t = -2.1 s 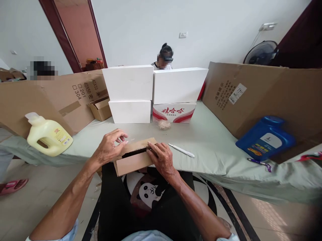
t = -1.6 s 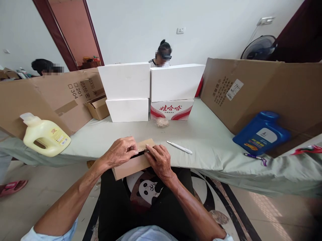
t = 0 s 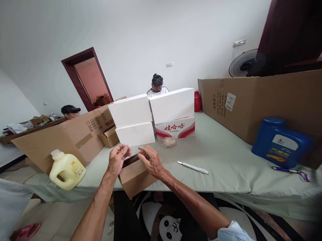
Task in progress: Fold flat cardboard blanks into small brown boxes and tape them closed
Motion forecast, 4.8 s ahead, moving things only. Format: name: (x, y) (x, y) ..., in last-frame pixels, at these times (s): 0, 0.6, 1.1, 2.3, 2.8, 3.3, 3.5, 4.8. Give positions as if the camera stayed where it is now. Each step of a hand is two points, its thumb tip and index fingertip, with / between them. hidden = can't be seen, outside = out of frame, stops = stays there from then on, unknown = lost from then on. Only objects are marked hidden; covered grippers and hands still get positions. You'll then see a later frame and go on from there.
small brown cardboard box: (137, 175) (137, 175) (137, 175) (137, 175) (137, 175) (137, 175) (137, 175) (141, 187)
strip of clear tape: (128, 151) (135, 153) (136, 154) (135, 157) (137, 153) (134, 161) (134, 161) (156, 178)
left hand: (128, 147)/(127, 149) (134, 155)/(131, 151) (137, 161)/(134, 153) (136, 157)/(133, 159) (131, 154)/(135, 151) (133, 156)/(133, 155) (131, 158)/(132, 152) (136, 183)/(141, 174)
right hand: (138, 153)/(137, 149) (134, 156)/(134, 151) (136, 159)/(132, 156) (135, 163)/(133, 166) (141, 151)/(140, 154) (136, 159)/(134, 161) (143, 159)/(142, 162) (158, 182)/(157, 187)

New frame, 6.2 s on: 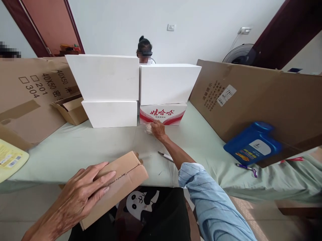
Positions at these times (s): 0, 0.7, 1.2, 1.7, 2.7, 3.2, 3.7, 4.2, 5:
small brown cardboard box: (115, 185) (112, 187) (98, 208) (106, 179) (116, 192) (109, 183) (109, 176) (110, 180) (145, 171)
left hand: (102, 183)/(115, 172) (103, 191)/(105, 173) (86, 183)/(95, 178) (85, 166)/(91, 161) (75, 231)/(80, 185) (90, 166)/(64, 153) (96, 152)/(75, 141) (95, 144)/(81, 137) (114, 158)/(111, 150)
right hand: (153, 125)/(150, 127) (145, 133)/(143, 126) (129, 196)/(128, 178) (132, 171)/(134, 171) (137, 204)/(140, 180) (138, 172)/(142, 157) (136, 180)/(135, 175) (139, 191)/(142, 190) (178, 191)/(176, 192)

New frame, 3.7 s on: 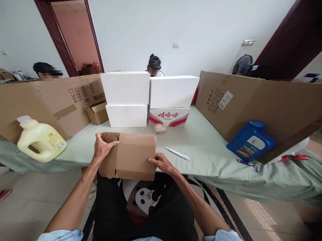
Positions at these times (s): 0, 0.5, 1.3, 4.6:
small brown cardboard box: (129, 156) (129, 159) (155, 154) (193, 112)
left hand: (118, 141)/(104, 133) (117, 135)/(107, 130) (132, 145)/(128, 142) (148, 143)/(148, 143)
right hand: (149, 159)/(147, 160) (151, 167)/(153, 171) (180, 168)/(180, 174) (191, 118)/(192, 117)

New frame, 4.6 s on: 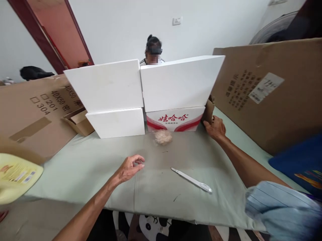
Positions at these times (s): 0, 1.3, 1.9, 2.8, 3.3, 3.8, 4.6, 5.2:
small brown cardboard box: (209, 111) (207, 118) stops
small brown cardboard box: (80, 123) (77, 125) (73, 148) (127, 193) (131, 198) (126, 196) (123, 196) (118, 202)
white utility knife: (192, 180) (192, 180) (192, 180) (192, 180) (192, 180) (191, 171) (189, 154) (156, 193)
left hand: (143, 165)/(145, 163) (80, 125)/(68, 123) (56, 160)/(47, 169) (74, 227)/(74, 218) (96, 234)/(92, 194) outside/(83, 200) (91, 238)/(83, 211) outside/(85, 216)
right hand: (206, 119)/(207, 117) (157, 177)/(154, 177) (156, 176)/(155, 178) (144, 211)/(145, 172) (156, 175)/(147, 183) (155, 170)/(146, 185) (190, 166)/(183, 162) (152, 223)/(151, 209)

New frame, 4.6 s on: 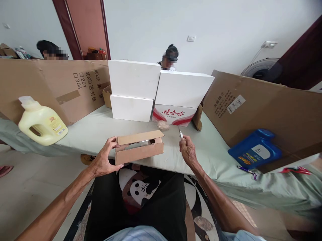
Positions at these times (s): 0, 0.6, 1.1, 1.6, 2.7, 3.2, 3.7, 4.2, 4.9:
small brown cardboard box: (139, 147) (137, 149) (137, 149) (136, 150) (139, 152) (135, 149) (130, 145) (128, 142) (132, 141)
white utility knife: (182, 137) (159, 150) (170, 149) hidden (179, 154) stops
strip of clear tape: hidden hidden hidden hidden (143, 136) (159, 119) (164, 122) (159, 125) hidden
left hand: (121, 163)/(119, 147) (121, 164)/(123, 147) (120, 165)/(123, 146) (120, 164)/(124, 145) (122, 165)/(127, 147) (119, 161)/(123, 146) (116, 154)/(118, 137) (115, 150)/(117, 133) (118, 151)/(116, 130)
right hand: (182, 138)/(177, 138) (161, 151)/(159, 151) (171, 144)/(171, 141) (145, 141)/(142, 135) (140, 131)/(144, 134) (157, 109)/(159, 115) (166, 118)/(164, 119) (160, 128)/(159, 128) unknown

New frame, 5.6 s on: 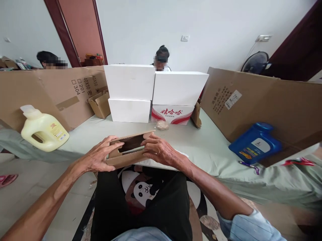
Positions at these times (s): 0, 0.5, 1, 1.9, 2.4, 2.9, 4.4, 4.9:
small brown cardboard box: (130, 151) (130, 155) (133, 155) (131, 138) (129, 141) (141, 125) (199, 114) (206, 113)
left hand: (113, 164)/(124, 144) (111, 177)/(123, 149) (114, 178)/(113, 151) (119, 133)/(102, 124) (116, 136)/(101, 128) (118, 132)/(106, 123) unknown
right hand: (142, 153)/(144, 154) (142, 163)/(145, 162) (151, 162)/(151, 154) (151, 143)/(150, 145) (151, 153)/(153, 159) (165, 150)/(166, 154) (200, 123)/(198, 124) (202, 125)/(204, 123)

